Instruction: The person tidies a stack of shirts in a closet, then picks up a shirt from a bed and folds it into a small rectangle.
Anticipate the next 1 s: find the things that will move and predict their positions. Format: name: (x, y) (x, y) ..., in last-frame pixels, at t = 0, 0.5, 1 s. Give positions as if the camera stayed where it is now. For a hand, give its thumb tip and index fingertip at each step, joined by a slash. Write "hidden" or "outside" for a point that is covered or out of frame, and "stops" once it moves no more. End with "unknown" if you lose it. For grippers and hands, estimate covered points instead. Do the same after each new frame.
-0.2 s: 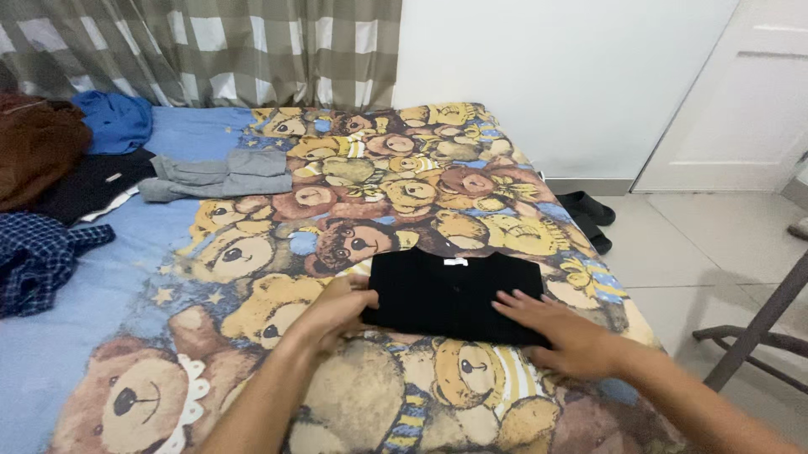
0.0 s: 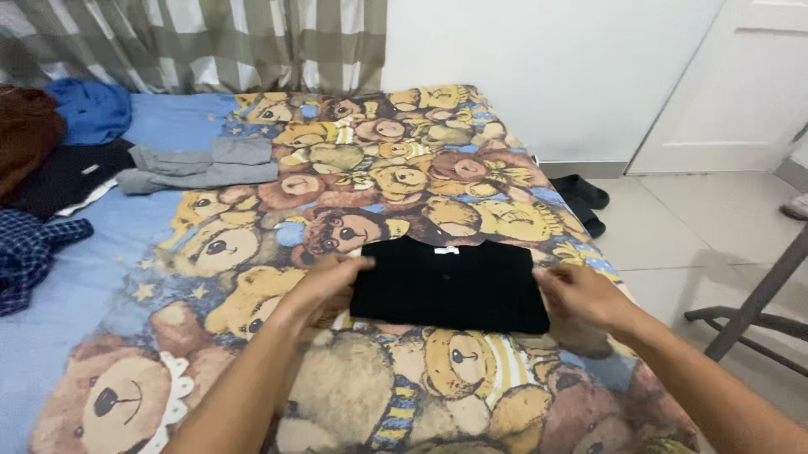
folded black shirt: (448, 286) (450, 281) (531, 278)
left hand: (371, 262)/(368, 270) (386, 255)/(367, 221) (437, 240)/(456, 236)
right hand: (536, 274)/(547, 291) (512, 261)/(511, 275) (634, 279)/(617, 286)

